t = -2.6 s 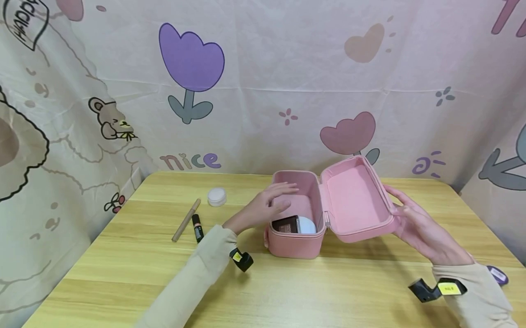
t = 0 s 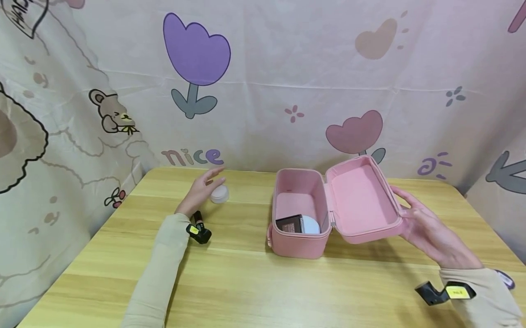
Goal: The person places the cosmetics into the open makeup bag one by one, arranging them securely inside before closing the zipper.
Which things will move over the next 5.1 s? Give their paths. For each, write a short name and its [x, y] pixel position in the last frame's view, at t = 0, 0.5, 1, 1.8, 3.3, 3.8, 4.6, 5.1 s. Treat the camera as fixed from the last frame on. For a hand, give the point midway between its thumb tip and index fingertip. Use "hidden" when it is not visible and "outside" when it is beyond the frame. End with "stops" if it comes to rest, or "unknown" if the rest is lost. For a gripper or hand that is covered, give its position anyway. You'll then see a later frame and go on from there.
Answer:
small round pale pink jar: [219, 194] [219, 194] [219, 192] [219, 193] [222, 184] [225, 186] [233, 187] [236, 185]
left hand: [217, 174] [218, 183] [218, 189] [216, 188] [220, 180] [223, 182] [233, 184] [234, 181]

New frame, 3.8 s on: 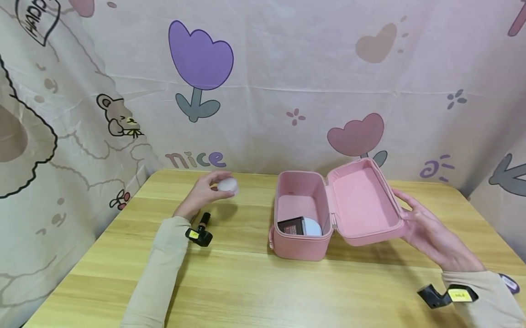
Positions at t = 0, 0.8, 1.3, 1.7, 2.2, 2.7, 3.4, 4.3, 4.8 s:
small round pale pink jar: [228, 187] [236, 187] [239, 185] [244, 186] [257, 197] [262, 200] [278, 209] [298, 219] [312, 219]
left hand: [226, 184] [235, 186] [236, 183] [243, 184] [256, 197] [262, 202] [278, 210] [300, 221] [314, 223]

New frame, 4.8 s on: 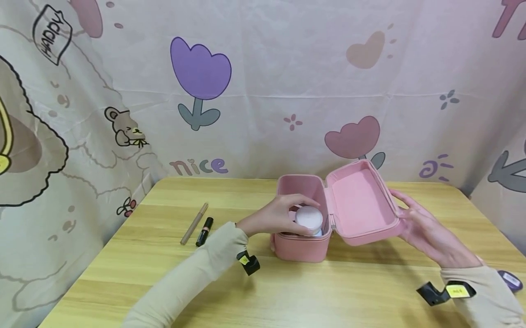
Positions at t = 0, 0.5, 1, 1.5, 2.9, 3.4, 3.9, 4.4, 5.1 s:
small round pale pink jar: [309, 220] [313, 221] [316, 222] [311, 232] stops
left hand: [312, 223] [317, 224] [319, 226] [320, 213] [311, 199] [304, 193] [267, 176] [261, 181] [243, 189]

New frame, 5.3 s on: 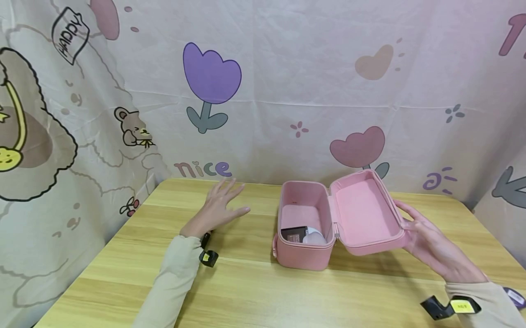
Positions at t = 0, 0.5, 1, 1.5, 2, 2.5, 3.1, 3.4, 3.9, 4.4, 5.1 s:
slim tan makeup pencil: [197, 225] [197, 225] [197, 225] [197, 225] [195, 224] [191, 209] [194, 194] [198, 193] [207, 191] [211, 192] [220, 189]
left hand: [240, 198] [223, 198] [198, 197] [192, 203] [191, 219] [187, 209] [186, 191] [190, 189] [198, 188] [202, 188] [212, 186]

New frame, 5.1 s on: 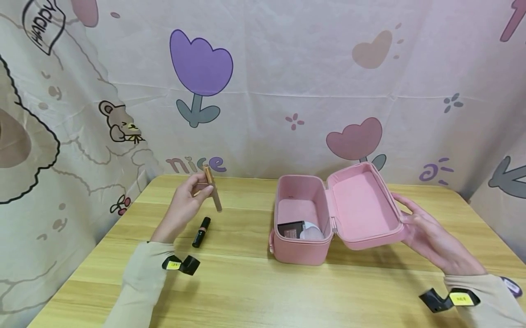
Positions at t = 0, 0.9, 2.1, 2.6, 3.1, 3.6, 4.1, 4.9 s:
slim tan makeup pencil: [213, 189] [231, 200] [247, 198] [264, 195] [277, 197] [286, 204] [285, 211] [284, 217]
left hand: [205, 183] [224, 196] [239, 184] [257, 181] [271, 184] [281, 190] [282, 200] [282, 209]

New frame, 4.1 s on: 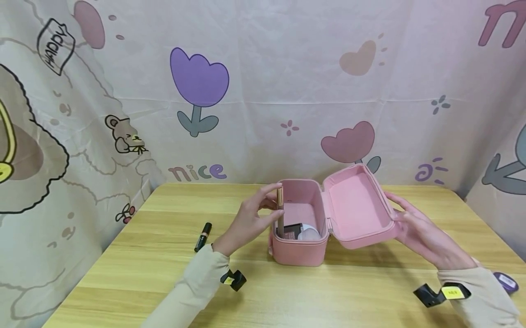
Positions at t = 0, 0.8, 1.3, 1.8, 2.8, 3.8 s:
left hand: [277, 201] [278, 210] [277, 209] [275, 205] [250, 197] [197, 207]

